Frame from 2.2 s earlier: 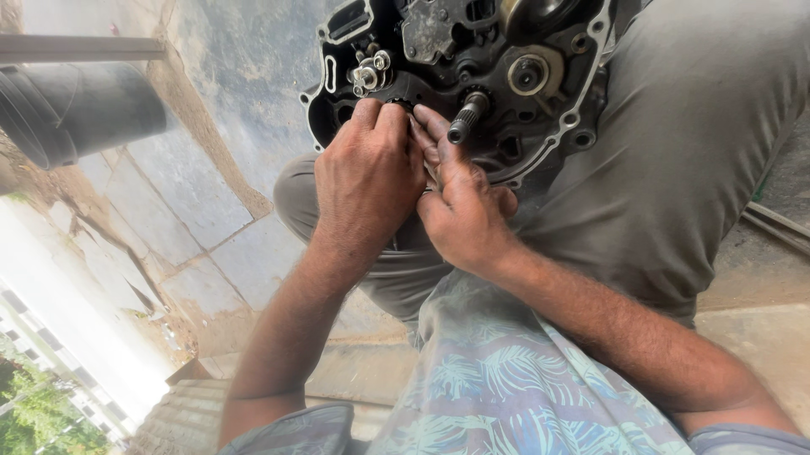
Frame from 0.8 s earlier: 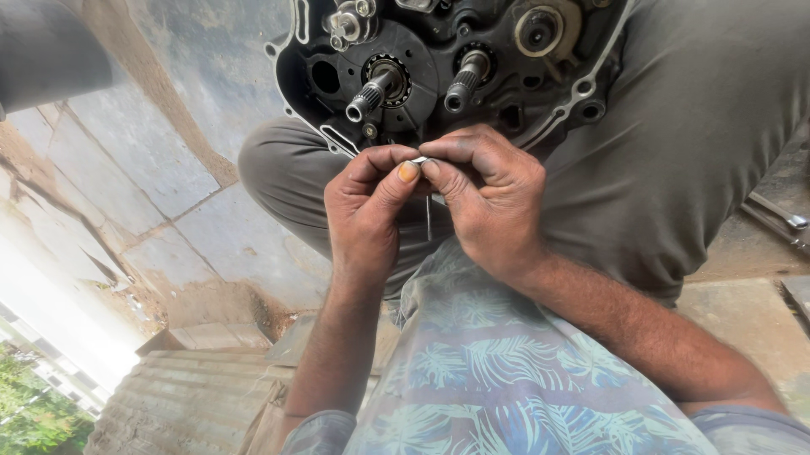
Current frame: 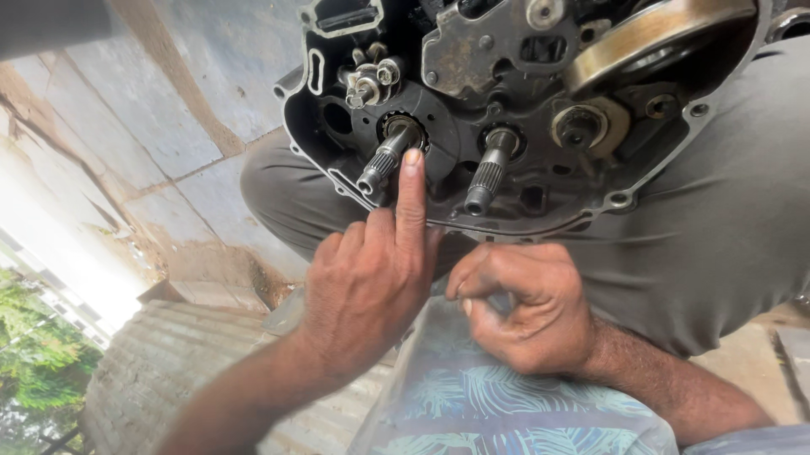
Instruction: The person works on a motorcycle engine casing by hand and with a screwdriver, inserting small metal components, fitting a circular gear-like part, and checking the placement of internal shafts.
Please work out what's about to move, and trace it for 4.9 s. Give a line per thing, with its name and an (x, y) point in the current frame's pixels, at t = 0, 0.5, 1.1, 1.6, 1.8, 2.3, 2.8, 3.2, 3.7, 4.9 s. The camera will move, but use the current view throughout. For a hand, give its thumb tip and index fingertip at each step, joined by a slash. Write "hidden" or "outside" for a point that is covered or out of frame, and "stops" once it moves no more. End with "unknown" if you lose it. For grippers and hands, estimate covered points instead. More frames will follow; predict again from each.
green-handled screwdriver: hidden hidden (798, 212) (798, 212) (798, 212) (792, 216) (787, 220) (784, 222) hidden (437, 209)
small curved metal clip: (455, 265) (464, 298) (450, 253) (483, 275) (493, 281) (521, 299) (309, 186) (313, 166) (316, 173) (297, 185)
left hand: (433, 231)/(404, 154) (377, 227)/(404, 160) (374, 185)/(350, 188) (425, 220)/(407, 195) (457, 321)/(460, 282) (496, 330)/(510, 325) (291, 208)/(298, 187) (305, 177)/(303, 150) (312, 182)/(311, 154) (296, 190)/(294, 174)
right hand: (476, 299)/(473, 302) (478, 295)/(477, 300) (460, 302)/(461, 306) (509, 339)/(513, 344) (497, 358)/(506, 354) (682, 282)/(688, 271) outside/(804, 161) (809, 211)/(805, 192) outside (566, 146)/(667, 96)

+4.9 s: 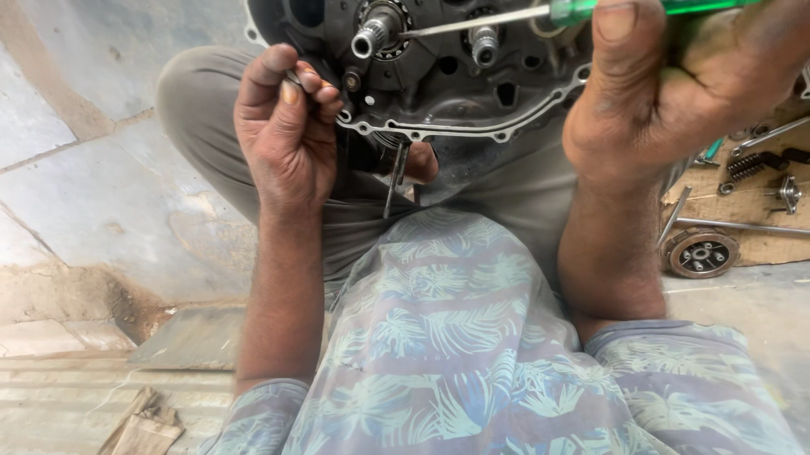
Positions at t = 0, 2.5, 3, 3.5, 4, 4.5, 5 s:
green-handled screwdriver: (563, 11) hidden (525, 2) outside outside outside outside
small curved metal clip: (292, 77) (314, 72) (315, 72) (313, 72) (311, 80) (315, 73) (319, 78)
left hand: (290, 85)/(291, 62) (307, 78)/(307, 58) (309, 79)/(306, 54) (310, 81)/(305, 53) (309, 82)/(305, 55) (309, 82)/(308, 55) (314, 88)/(310, 51)

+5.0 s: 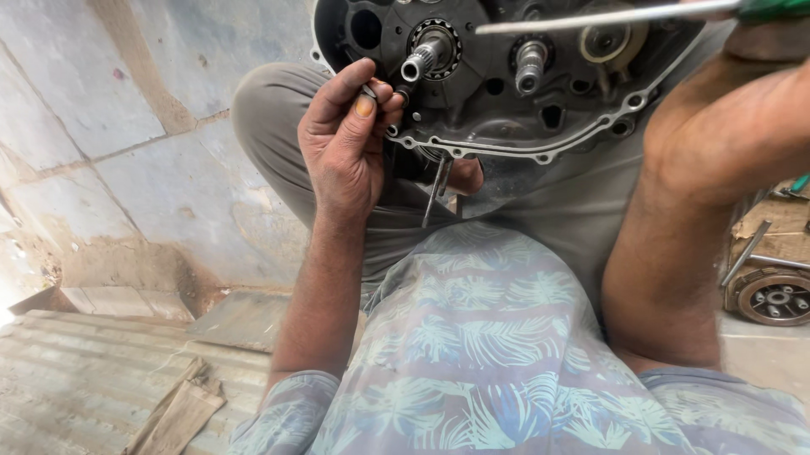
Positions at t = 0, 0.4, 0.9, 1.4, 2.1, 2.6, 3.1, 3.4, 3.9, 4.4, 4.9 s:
green-handled screwdriver: (721, 8) (612, 37) (605, 35) (659, 14) hidden hidden hidden hidden hidden hidden hidden
small curved metal clip: (368, 91) (375, 92) (376, 96) (386, 99) (387, 109) (366, 110) (374, 140) (398, 150) (431, 164) (462, 177) hidden
left hand: (363, 100)/(363, 66) (371, 103)/(369, 69) (373, 103)/(370, 76) (382, 105)/(376, 89) (385, 111)/(383, 102) (363, 111)/(364, 103) (367, 135)/(362, 129) (450, 204)/(444, 187) (447, 214)/(446, 206) (466, 187)/(461, 184) (411, 126)/(402, 117)
right hand: outside (699, 11)/outside (670, 14)/outside outside outside/(794, 92) (710, 123)/(714, 125) outside (443, 243)/(437, 234) (450, 234)/(450, 230) (467, 195)/(463, 176) (462, 124)/(461, 109)

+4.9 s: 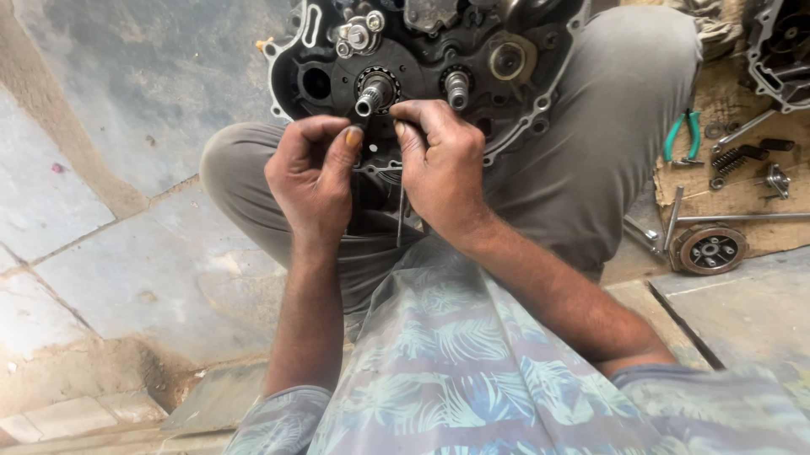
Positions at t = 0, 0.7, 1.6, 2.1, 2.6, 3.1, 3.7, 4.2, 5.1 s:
left hand: (355, 131)/(346, 125) (360, 88)/(352, 80) (358, 91)/(350, 81) (361, 93)/(351, 82) (361, 92)/(350, 80) (354, 88)/(346, 69) (358, 96)/(345, 74) (358, 95)/(342, 72) (354, 97)/(335, 72)
right hand: (400, 122)/(396, 108) (403, 84)/(398, 74) (397, 92)/(392, 73) (401, 89)/(401, 71) (402, 89)/(399, 73) (415, 88)/(408, 74) (402, 95)/(398, 77) (397, 93)/(391, 77) (401, 87)/(404, 71)

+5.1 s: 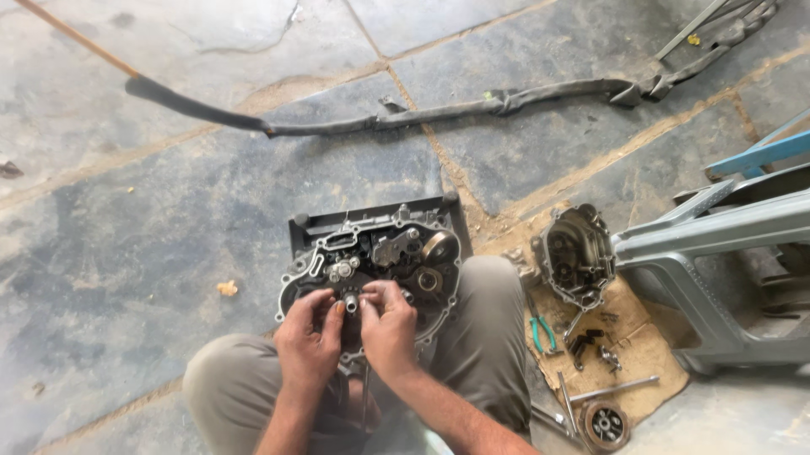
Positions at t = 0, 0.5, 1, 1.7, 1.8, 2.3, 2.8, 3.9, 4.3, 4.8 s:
left hand: (338, 303)/(327, 289) (344, 300)/(331, 287) (342, 300)/(331, 286) (355, 310)/(349, 275) (359, 306)/(359, 278) (361, 302)/(358, 297) (370, 299)/(365, 294) (360, 300)/(349, 262) (357, 284)/(344, 264) (353, 279)/(349, 276)
right hand: (363, 298)/(365, 289) (365, 298)/(373, 285) (365, 299)/(368, 281) (378, 327)/(373, 284) (380, 326)/(373, 284) (385, 332)/(374, 281) (384, 331)/(377, 277) (384, 334)/(381, 273) (379, 331)/(375, 274) (367, 332)/(364, 276)

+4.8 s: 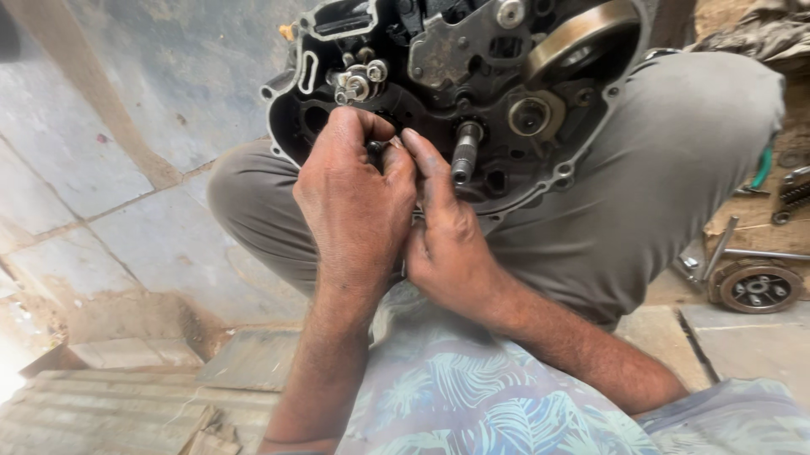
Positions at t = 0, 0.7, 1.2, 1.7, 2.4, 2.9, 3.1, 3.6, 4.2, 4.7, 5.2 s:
round brass-rimmed metal rotor: (585, 44) (585, 44) (585, 44) (585, 44) (585, 44) (556, 69) (555, 73) (572, 54) (539, 75) (538, 77) (455, 131)
left hand: (394, 140)/(382, 137) (390, 187)/(362, 122) (394, 181)/(366, 122) (411, 175)/(365, 129) (383, 153)/(356, 139) (378, 157)/(348, 131) (377, 156)/(355, 132) (394, 159)/(350, 130) (373, 153)/(346, 141) (372, 157)/(347, 142) (373, 169)/(326, 149)
right hand: (415, 225)/(416, 132) (430, 235)/(424, 140) (431, 236)/(433, 147) (471, 277)/(459, 216) (658, 136)/(676, 88) (570, 76)/(582, 63) (568, 79)/(580, 51) (610, 73)/(610, 40) (555, 63)/(546, 40) (544, 70)/(543, 38) (456, 110)/(471, 71)

